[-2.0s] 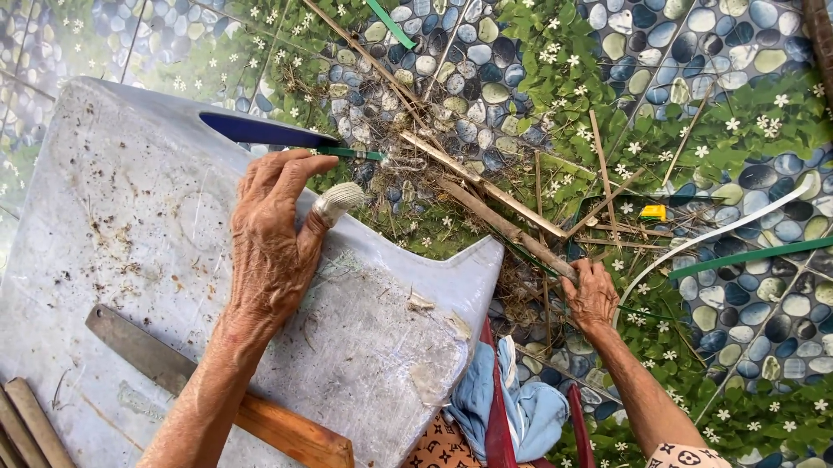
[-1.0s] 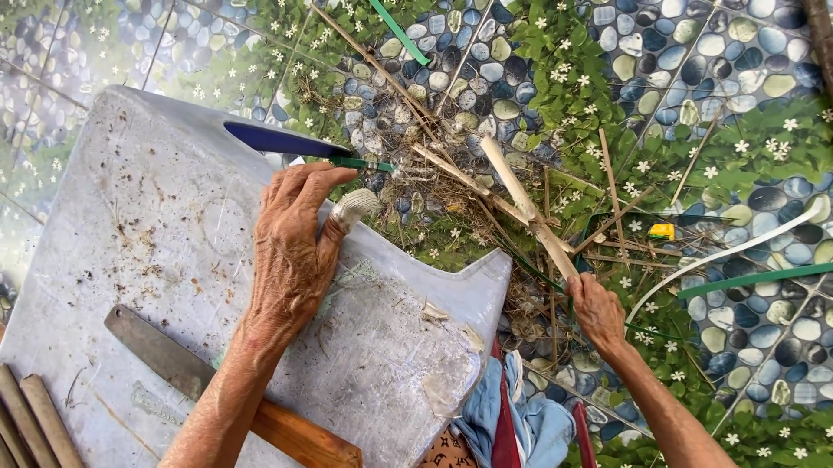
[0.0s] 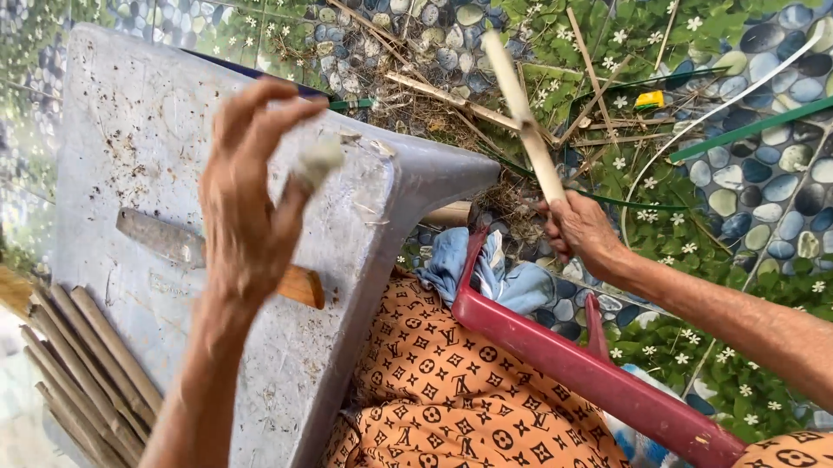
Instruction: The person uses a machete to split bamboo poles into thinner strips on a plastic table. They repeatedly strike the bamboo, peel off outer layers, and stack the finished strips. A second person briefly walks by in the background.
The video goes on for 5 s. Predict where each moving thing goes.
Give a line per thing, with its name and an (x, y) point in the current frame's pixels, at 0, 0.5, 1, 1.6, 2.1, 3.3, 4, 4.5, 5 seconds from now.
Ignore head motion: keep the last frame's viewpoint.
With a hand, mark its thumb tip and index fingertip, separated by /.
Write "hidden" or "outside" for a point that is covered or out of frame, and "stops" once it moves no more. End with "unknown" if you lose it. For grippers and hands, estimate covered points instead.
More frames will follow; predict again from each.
split bamboo piece with a knobby node: (527, 127) (533, 186) (557, 213) (555, 214) (494, 134) outside (174, 407) (176, 412) (182, 306)
left hand: (327, 145)/(316, 102) (390, 345)/(348, 292) (379, 337)/(346, 294) (364, 331)/(331, 289) (368, 332)/(320, 284) outside outside outside outside
right hand: (556, 200)/(541, 210) (554, 251)/(546, 257) (579, 276)/(581, 285) (593, 270)/(592, 285) (576, 208)/(569, 207) (322, 330)/(314, 309) (345, 262)/(342, 235) (359, 262)/(355, 245) (328, 284)/(331, 266)

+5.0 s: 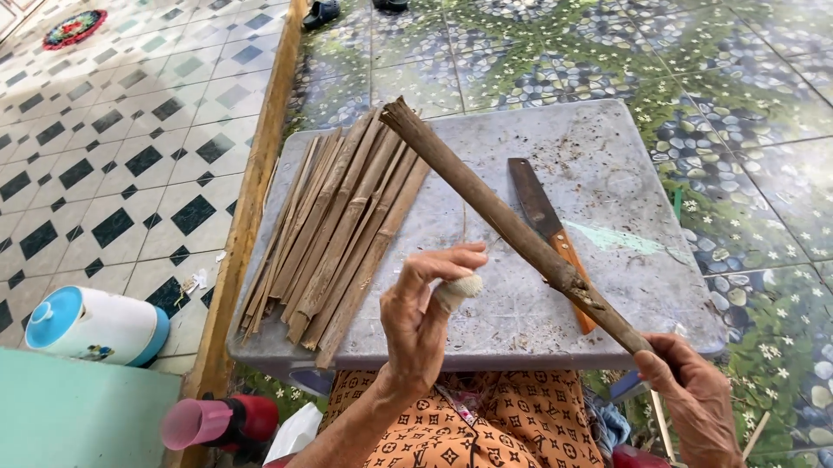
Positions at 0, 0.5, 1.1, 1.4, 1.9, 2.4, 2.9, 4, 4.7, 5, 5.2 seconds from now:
split bamboo piece with a knobby node: (527, 242) (650, 213) (576, 220) (556, 203) (546, 207) (503, 200) (552, 205) (662, 394) (656, 368) (660, 378) (641, 380)
machete with wooden handle: (552, 234) (552, 234) (552, 234) (552, 234) (552, 234) (552, 234) (570, 242) (745, 412) (718, 366) (711, 434) (663, 453)
left hand: (461, 281)/(466, 278) outside (576, 339)/(580, 308) (589, 393)/(596, 378) (577, 374)/(581, 337) (536, 333)/(547, 309) (493, 330)/(500, 289) (612, 418)/(618, 399) (605, 387)/(615, 374) (617, 411)/(616, 404) (606, 410)/(606, 399)
right hand: (641, 355)/(634, 346) (684, 341)/(651, 343) (670, 352)/(627, 369) (638, 351)/(611, 352) (621, 355)/(597, 350) (583, 343)/(565, 337) (582, 283)/(598, 263) (727, 411)/(729, 423) (707, 370)/(706, 379) (697, 446)/(703, 455) outside

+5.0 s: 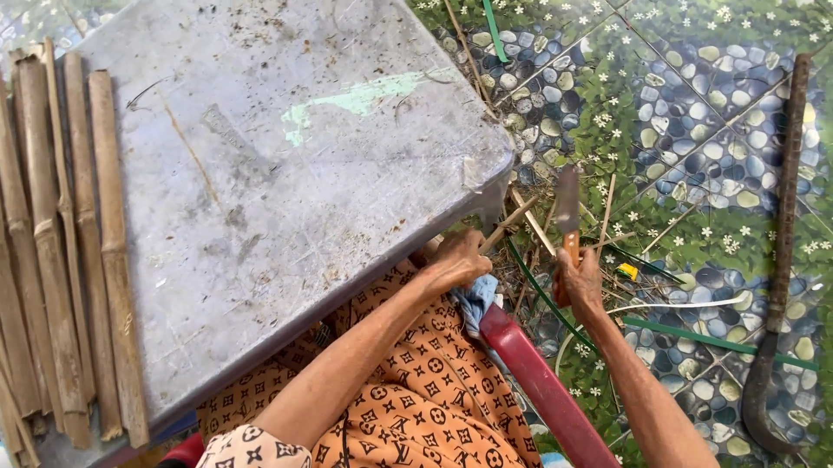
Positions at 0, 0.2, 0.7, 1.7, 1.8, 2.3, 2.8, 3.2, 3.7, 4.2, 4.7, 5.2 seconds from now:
split bamboo piece with a knobby node: (508, 224) (498, 228) (496, 241) (527, 203) (534, 195) hidden hidden hidden hidden hidden hidden hidden
machete with wooden handle: (570, 234) (546, 262) (559, 265) (548, 221) (549, 221) (541, 231) (570, 190) (538, 229) (574, 201) (544, 228) (537, 226) (551, 229)
left hand: (485, 275)/(481, 270) (479, 276)/(477, 263) (475, 277)/(476, 265) (522, 211)/(531, 193) (528, 207)/(534, 191) (536, 213)/(544, 208) (535, 209)/(542, 203) (538, 216)/(548, 212) stops
right hand: (562, 252)/(570, 255) (550, 289)/(555, 289) (559, 288)/(566, 290) (546, 272)/(556, 254) (545, 274)/(556, 254) (542, 270)/(549, 253) (564, 247)/(569, 242) (544, 269)/(548, 272) (573, 241)/(577, 246) (547, 265)/(551, 277) (543, 269)/(554, 277) (554, 264)/(560, 266)

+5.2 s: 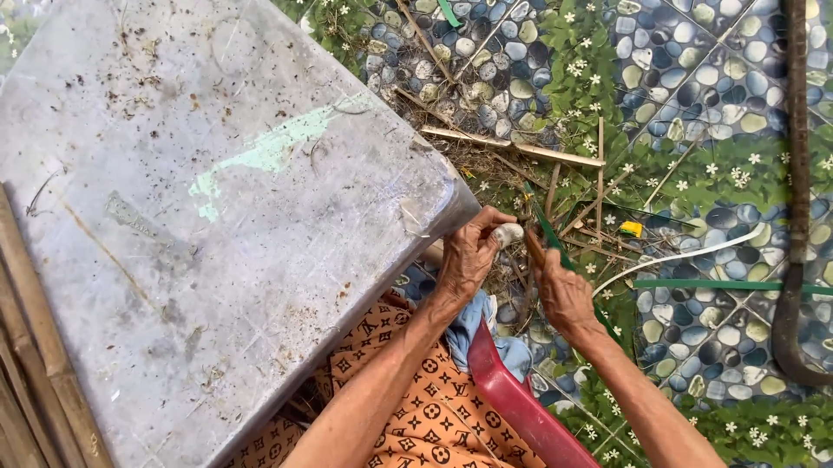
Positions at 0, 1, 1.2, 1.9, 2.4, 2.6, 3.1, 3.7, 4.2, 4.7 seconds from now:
split bamboo piece with a knobby node: hidden hidden hidden hidden hidden hidden hidden (502, 280) (339, 451) outside
machete with wooden handle: (527, 229) (530, 217) (546, 182) (562, 187) (569, 177) (523, 235) (529, 224) (551, 232) (415, 339) (199, 308)
left hand: (506, 224)/(514, 221) (509, 227)/(513, 221) (507, 230)/(513, 223) (505, 226)/(511, 221) (502, 228)/(507, 223) (502, 230)/(505, 225) (506, 233)/(512, 229) (463, 270)/(469, 260) outside outside
right hand: (539, 263)/(547, 263) (536, 253)/(551, 261) (547, 245)/(558, 247) (541, 248)/(550, 250) (557, 238)/(565, 249) (534, 275)/(545, 276) (538, 255)/(545, 271) (602, 296)/(568, 304) (505, 431)/(474, 418) (301, 435)/(287, 382)

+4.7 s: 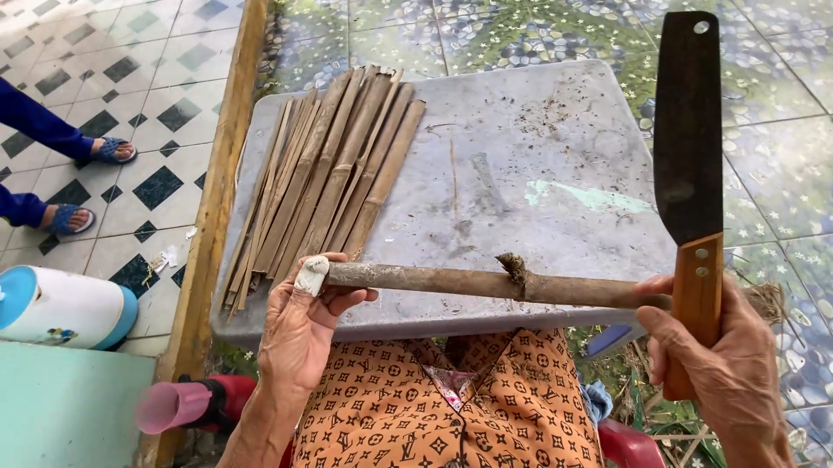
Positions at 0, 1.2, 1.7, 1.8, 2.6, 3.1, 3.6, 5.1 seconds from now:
split bamboo piece with a knobby node: (534, 287) (510, 284) (548, 308) (548, 308) (545, 296) (546, 290) (510, 287) (661, 357)
machete with wooden handle: (695, 221) hidden hidden hidden (802, 412) (793, 398) (761, 281) (666, 372)
left hand: (315, 272)/(340, 261) (296, 265)/(308, 262) (305, 273)/(326, 262) (306, 274)/(328, 262) (320, 285)/(337, 265) (323, 284)/(326, 263) (323, 285)/(331, 249) (668, 372)/(672, 353)
right hand: (645, 313)/(654, 286) outside unknown

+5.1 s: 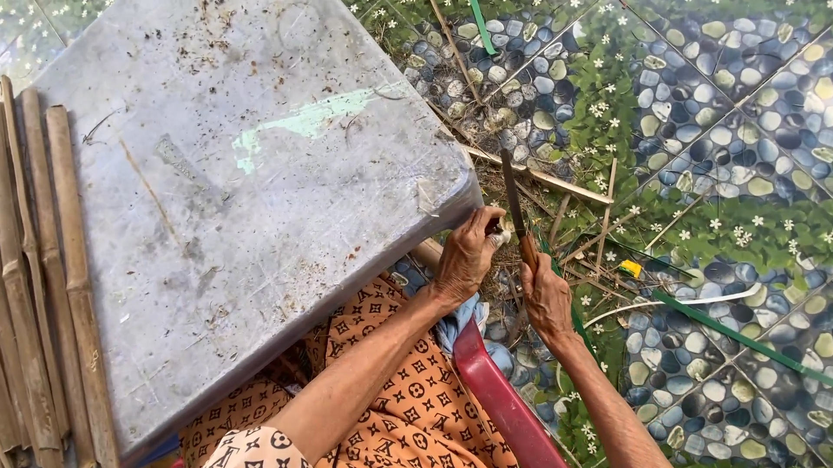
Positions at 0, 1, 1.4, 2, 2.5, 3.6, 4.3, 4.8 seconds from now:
machete with wooden handle: (519, 227) (522, 256) (539, 230) (549, 247) (507, 230) hidden hidden (531, 305)
left hand: (508, 238)/(503, 217) (496, 239)/(506, 221) (500, 235)/(501, 217) (502, 239)/(498, 224) (496, 229)/(504, 214) (499, 324)/(510, 300) (495, 325)/(502, 311) (492, 323)/(502, 309)
right hand: (521, 265)/(529, 266) (523, 294)/(534, 297) (538, 270)/(542, 266) (535, 279)/(544, 285) (513, 266)/(521, 262) unknown

